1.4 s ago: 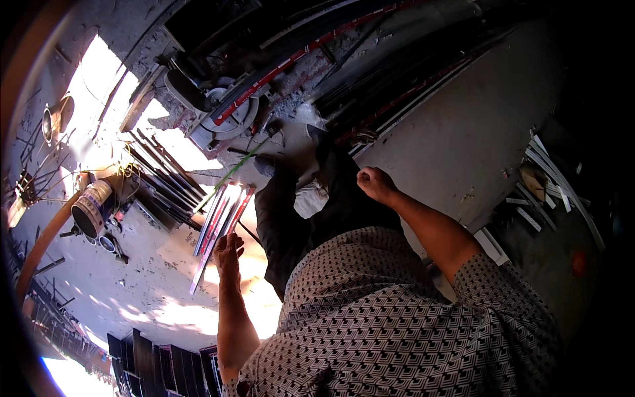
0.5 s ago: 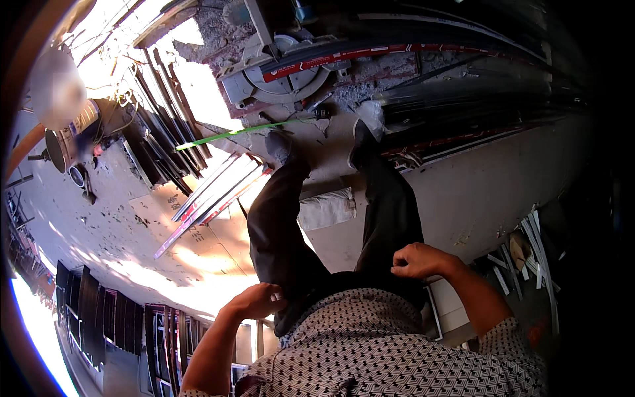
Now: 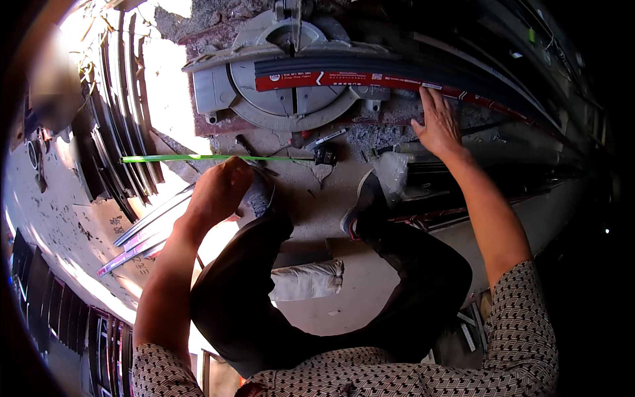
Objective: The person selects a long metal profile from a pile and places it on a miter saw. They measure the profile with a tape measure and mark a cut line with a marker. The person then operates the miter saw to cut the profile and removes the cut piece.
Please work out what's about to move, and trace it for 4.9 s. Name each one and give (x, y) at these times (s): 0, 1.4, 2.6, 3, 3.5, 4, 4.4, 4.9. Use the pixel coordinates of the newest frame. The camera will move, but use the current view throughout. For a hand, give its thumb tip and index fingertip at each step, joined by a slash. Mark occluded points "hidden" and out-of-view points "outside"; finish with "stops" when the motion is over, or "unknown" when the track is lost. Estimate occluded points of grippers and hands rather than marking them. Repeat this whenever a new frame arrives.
long dark metal profile with red film: (402, 81) (392, 57) (404, 54) (395, 54) (390, 47) stops
left hand: (249, 174)/(245, 174) (239, 134)/(236, 133) (259, 108)/(260, 102) (265, 82)/(266, 67) (261, 80)/(272, 67) stops
right hand: (418, 121)/(424, 88) (415, 80)/(411, 55) (426, 86)/(420, 58) stops

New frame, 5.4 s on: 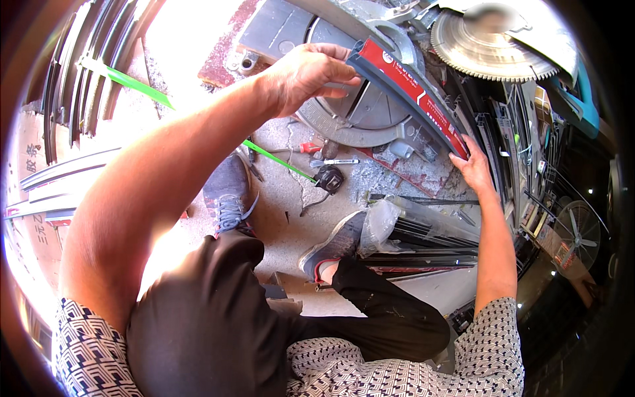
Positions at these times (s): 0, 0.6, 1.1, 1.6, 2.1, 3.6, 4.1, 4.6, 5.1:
long dark metal profile with red film: (429, 108) (429, 112) (430, 112) (433, 119) (436, 129) (465, 180) (433, 150) (459, 176) (454, 171)
left hand: (359, 72)/(363, 67) (367, 64)/(363, 69) (370, 64)/(366, 68) (371, 66)/(366, 69) (371, 56)/(354, 62) (333, 83)/(338, 82) (327, 69)/(327, 66) (303, 55)/(309, 51) (282, 52)/(292, 43)
right hand: (453, 157)/(461, 134) (451, 159)/(463, 135) (454, 160)/(463, 136) (446, 153)/(458, 135) (440, 151)/(450, 136) (426, 164)/(433, 148) (431, 160)/(437, 144) (427, 159)/(434, 147) (418, 151)/(426, 137)

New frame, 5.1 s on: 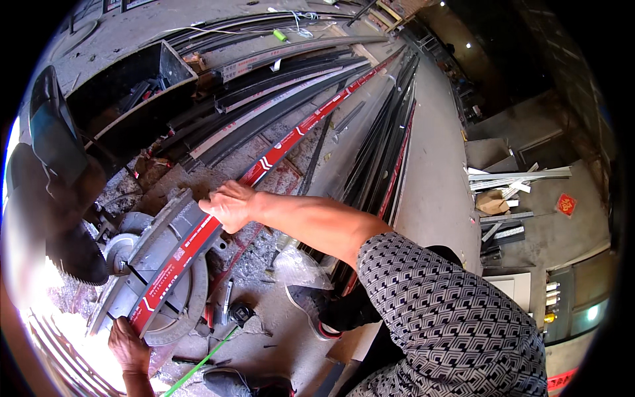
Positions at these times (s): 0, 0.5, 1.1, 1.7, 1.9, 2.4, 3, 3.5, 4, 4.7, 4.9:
long dark metal profile with red film: (258, 172) (251, 169) (212, 206) (209, 202) (210, 202) (208, 201) (221, 189) (210, 199) (218, 190) stops
left hand: (135, 331)/(127, 326) (135, 321)/(133, 317) (155, 306)/(129, 301) (147, 290)/(162, 295) (146, 289)/(158, 289) (144, 285)/(156, 286) (146, 285)/(156, 287) (146, 283)/(158, 285) (117, 307)/(89, 314) (110, 316)/(95, 318) (110, 315)/(95, 318)
right hand: (227, 221)/(214, 207) (228, 213)/(216, 200) (239, 180)/(226, 174) (245, 171)/(230, 158) (246, 170)/(231, 158) (246, 171)/(231, 156) (242, 175)/(230, 161) (240, 172)/(223, 163) stops

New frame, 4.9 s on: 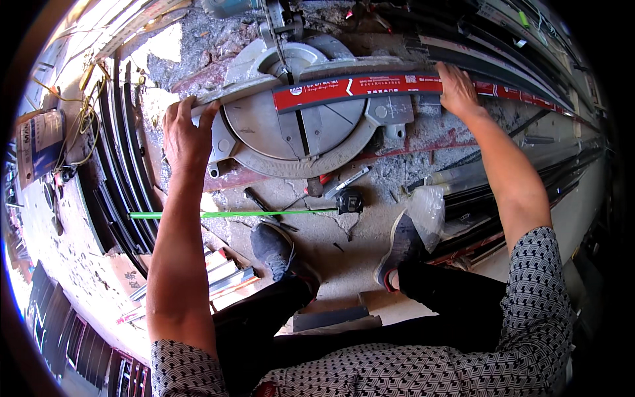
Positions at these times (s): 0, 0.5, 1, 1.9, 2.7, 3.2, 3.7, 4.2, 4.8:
left hand: (216, 105)/(193, 100) (256, 118)/(207, 86) (283, 117)/(235, 79) (278, 115)/(234, 79) (283, 116)/(239, 79) (282, 114)/(239, 78) (278, 113)/(238, 79) stops

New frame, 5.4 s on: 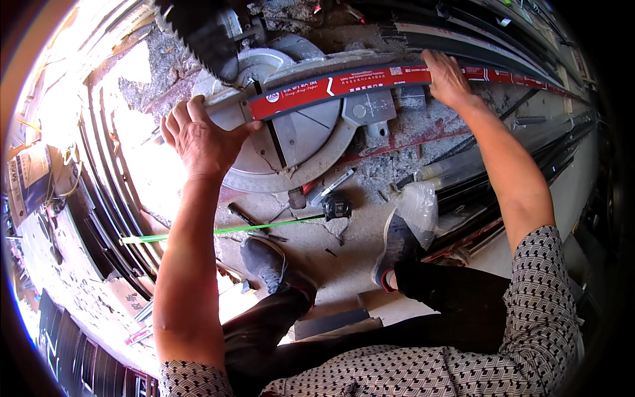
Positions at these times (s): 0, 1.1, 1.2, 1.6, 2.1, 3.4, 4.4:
long dark metal profile with red film: (397, 74) (393, 74) (393, 74) (388, 76) (379, 77) (431, 69) (442, 70)
miter saw with teal handle: (245, 76) (245, 76) (245, 76) (245, 76) (245, 76) (301, 128) (264, 93)
left hand: (250, 125)/(199, 96) (254, 123)/(201, 95) (254, 123)/(202, 95) (182, 103)/(150, 95) unknown
right hand: (437, 77)/(425, 57) (389, 85)/(396, 60) (388, 85)/(396, 60) (387, 87)/(394, 64) (382, 86)/(391, 66) (382, 83)/(390, 59) (381, 86)/(387, 64)

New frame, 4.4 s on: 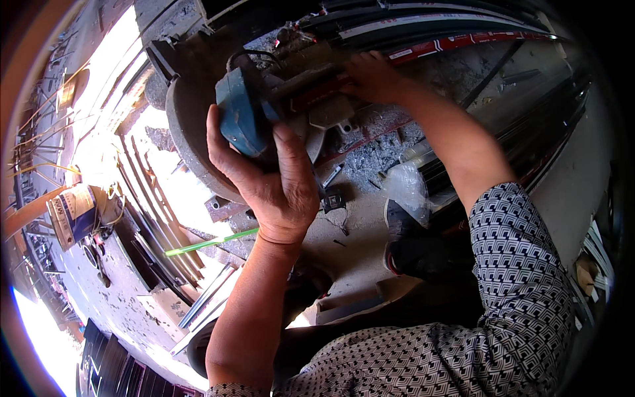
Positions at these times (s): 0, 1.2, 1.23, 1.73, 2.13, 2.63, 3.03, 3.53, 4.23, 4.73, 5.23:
miter saw with teal handle: (248, 124) (245, 118) (245, 117) (245, 120) (247, 122) (249, 125) (250, 128) (254, 133) (240, 114) (219, 121) (220, 119)
left hand: (282, 128)/(216, 114) (281, 134)/(219, 120) (282, 134)/(219, 120) (284, 145)/(226, 127) (294, 151)/(231, 135) (297, 155)/(235, 140) (298, 158)/(237, 140) (307, 164)/(246, 150) (275, 110)/(215, 90) outside outside

